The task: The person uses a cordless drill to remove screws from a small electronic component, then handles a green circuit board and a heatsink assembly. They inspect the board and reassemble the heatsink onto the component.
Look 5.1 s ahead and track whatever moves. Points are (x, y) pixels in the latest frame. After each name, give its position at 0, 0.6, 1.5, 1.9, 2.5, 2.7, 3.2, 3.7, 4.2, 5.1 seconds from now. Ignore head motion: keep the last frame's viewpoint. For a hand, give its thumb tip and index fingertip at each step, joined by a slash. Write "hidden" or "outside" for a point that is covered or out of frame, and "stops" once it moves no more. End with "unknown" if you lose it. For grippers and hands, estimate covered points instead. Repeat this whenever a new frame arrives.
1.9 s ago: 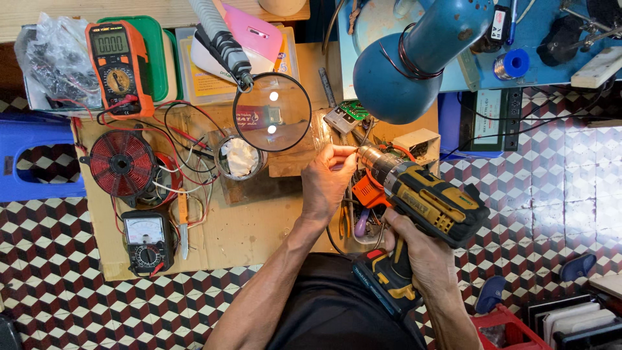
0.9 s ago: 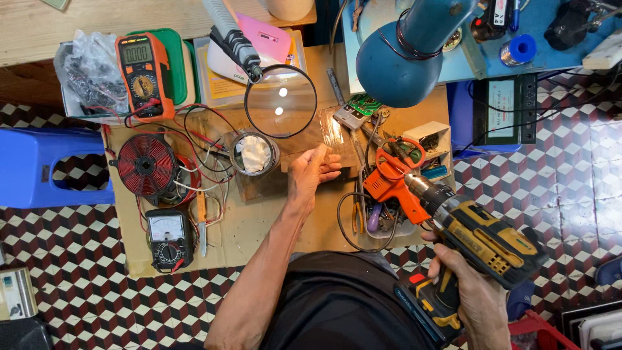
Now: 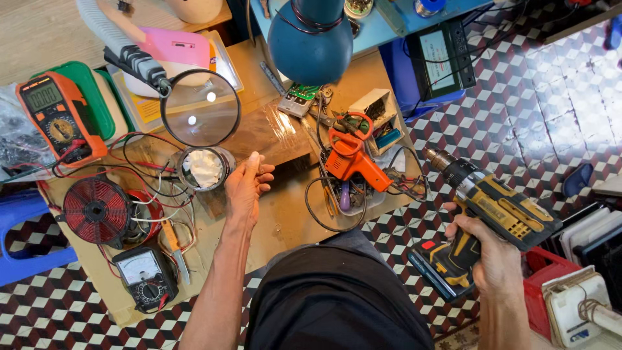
yellow and black cordless drill: (486, 214) (262, 232) (262, 222) stops
small flat brown component: hidden (169, 242) (314, 189) (352, 157) hidden hidden hidden hidden hidden hidden
left hand: (255, 154)/(263, 158) (154, 247)/(174, 248) (299, 191)/(305, 186) (340, 159)/(348, 162) (308, 175)/(311, 171) (284, 184)/(286, 180) (290, 180)/(290, 174) (301, 207)/(301, 202) (333, 203)/(331, 194) (314, 143)/(314, 148)
right hand: (462, 218)/(464, 201) (267, 253)/(262, 243) (322, 178)/(316, 173) (361, 145)/(355, 151) (428, 97)/(415, 107) (427, 100)/(425, 83) (433, 149)/(426, 141) (369, 242)/(370, 241) (416, 212)/(408, 206) (460, 137)/(452, 137)

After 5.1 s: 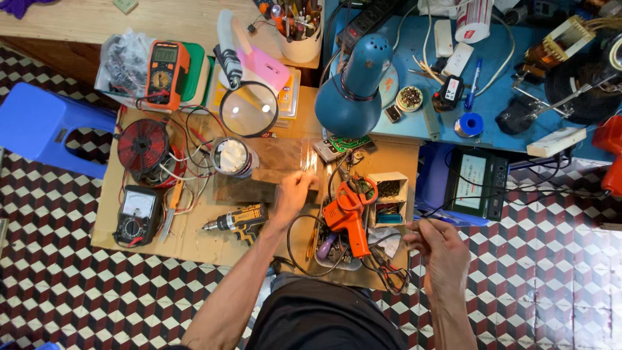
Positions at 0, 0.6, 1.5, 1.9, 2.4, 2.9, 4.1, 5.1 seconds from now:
green circuit board with heatsink: (342, 145) (342, 158) (342, 180) (349, 173) (341, 188) (331, 190) (335, 175) (337, 172)
left hand: (312, 174)/(312, 179) (352, 149)/(344, 132) (314, 203)/(313, 168) (318, 188)/(320, 147) (329, 174)/(334, 182) (322, 180)/(331, 188) (326, 168)/(335, 164) (329, 167)/(337, 167)
right hand: (427, 223)/(422, 222) (436, 274)/(430, 274) (371, 174)/(370, 169) (376, 167)/(372, 165) (367, 168)/(362, 166) (379, 147)/(377, 144) (347, 168)/(348, 163) (338, 172)/(338, 169)

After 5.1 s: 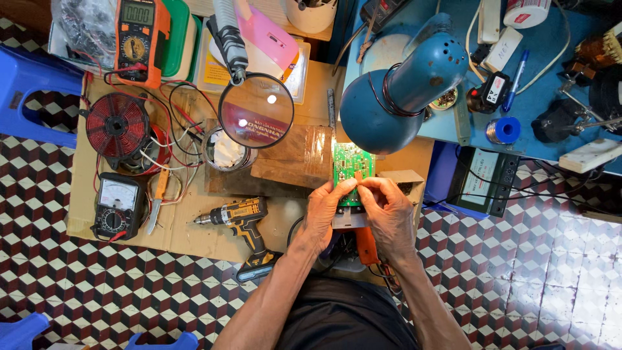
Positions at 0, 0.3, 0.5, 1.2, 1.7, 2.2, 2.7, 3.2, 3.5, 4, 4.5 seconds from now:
left hand: (350, 182)/(356, 180) (346, 181)/(354, 179) (346, 183)/(354, 179) (343, 184)/(352, 176) (344, 180)/(353, 178) (343, 179)/(350, 177) (343, 178)/(352, 175) (339, 178)/(346, 175) stops
right hand: (360, 190)/(359, 186) (368, 183)/(368, 172) (362, 182)/(369, 179) (369, 174)/(371, 174) (372, 173)/(368, 174) (364, 174)/(361, 175) (367, 173)/(364, 173) (365, 174)/(361, 173) (362, 174)/(358, 173) stops

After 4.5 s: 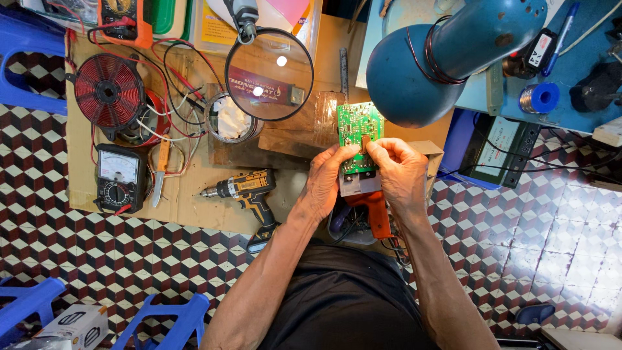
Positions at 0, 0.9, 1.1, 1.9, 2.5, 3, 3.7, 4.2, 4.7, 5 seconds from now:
right hand: (372, 145)/(370, 145) (383, 137)/(389, 136) (375, 140)/(378, 135) (369, 135)/(368, 124) (369, 135)/(369, 126) (367, 133)/(366, 128) (366, 138)/(366, 130) (366, 138)/(364, 133) stops

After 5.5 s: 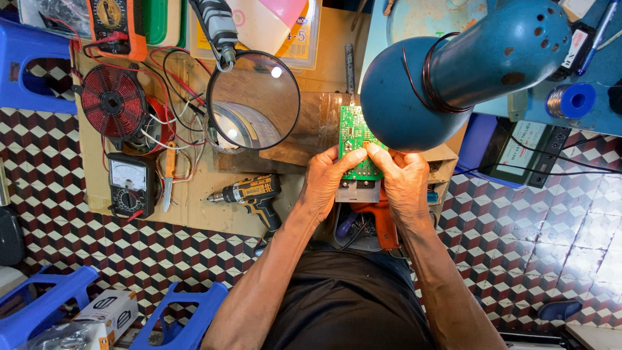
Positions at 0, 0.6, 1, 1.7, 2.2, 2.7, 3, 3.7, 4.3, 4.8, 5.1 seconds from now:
green circuit board with heatsink: (360, 154) (358, 153) (359, 153) (360, 153) (360, 153) (360, 153) (360, 155) (384, 169) (371, 187) (368, 200) (369, 200)
left hand: (360, 154)/(365, 146) (358, 151)/(365, 144) (358, 151)/(364, 143) (360, 154)/(365, 145) (360, 152)/(366, 144) (360, 153)/(366, 145) (361, 154)/(367, 145) (378, 181)/(375, 179) (372, 176)/(379, 177) (373, 190)/(381, 193) (374, 191)/(384, 197)
right hand: (373, 148)/(373, 137) (385, 146)/(375, 146) (381, 150)/(375, 143) (376, 154)/(376, 141) (378, 153)/(376, 142) (386, 153)/(380, 143) (392, 155)/(381, 147) (428, 181)/(409, 178) (396, 202)/(392, 178) (395, 207)/(384, 190) (396, 206)/(381, 192)

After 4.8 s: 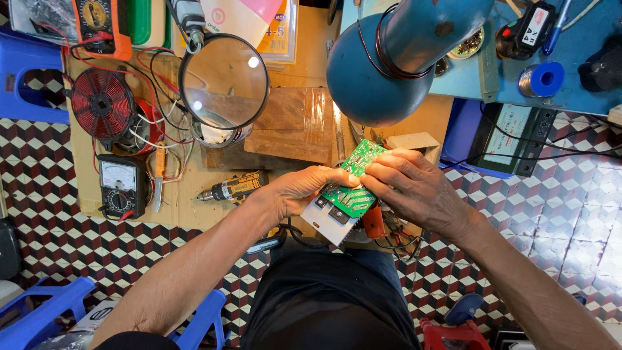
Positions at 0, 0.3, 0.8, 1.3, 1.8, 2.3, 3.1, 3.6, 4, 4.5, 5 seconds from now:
green circuit board with heatsink: (348, 191) (349, 191) (347, 190) (342, 179) (355, 155) (367, 151) (362, 150) (358, 150) stops
left hand: (353, 181)/(363, 185) (353, 182)/(364, 189) (345, 168)/(356, 180) (325, 194)/(332, 170) (349, 162)/(357, 153) (363, 149)/(372, 147) (359, 149)/(366, 146) (358, 150)/(365, 145) (351, 148)/(361, 150) stops
right hand: (374, 197)/(361, 178) (374, 196)/(359, 181) (378, 195)/(362, 178) (380, 183)/(370, 180) (383, 160)/(374, 159) (385, 153)/(377, 140) (378, 149)/(371, 139) (379, 155)/(375, 155) (379, 154)/(372, 154) (373, 153)/(369, 151) (376, 153)/(370, 148)

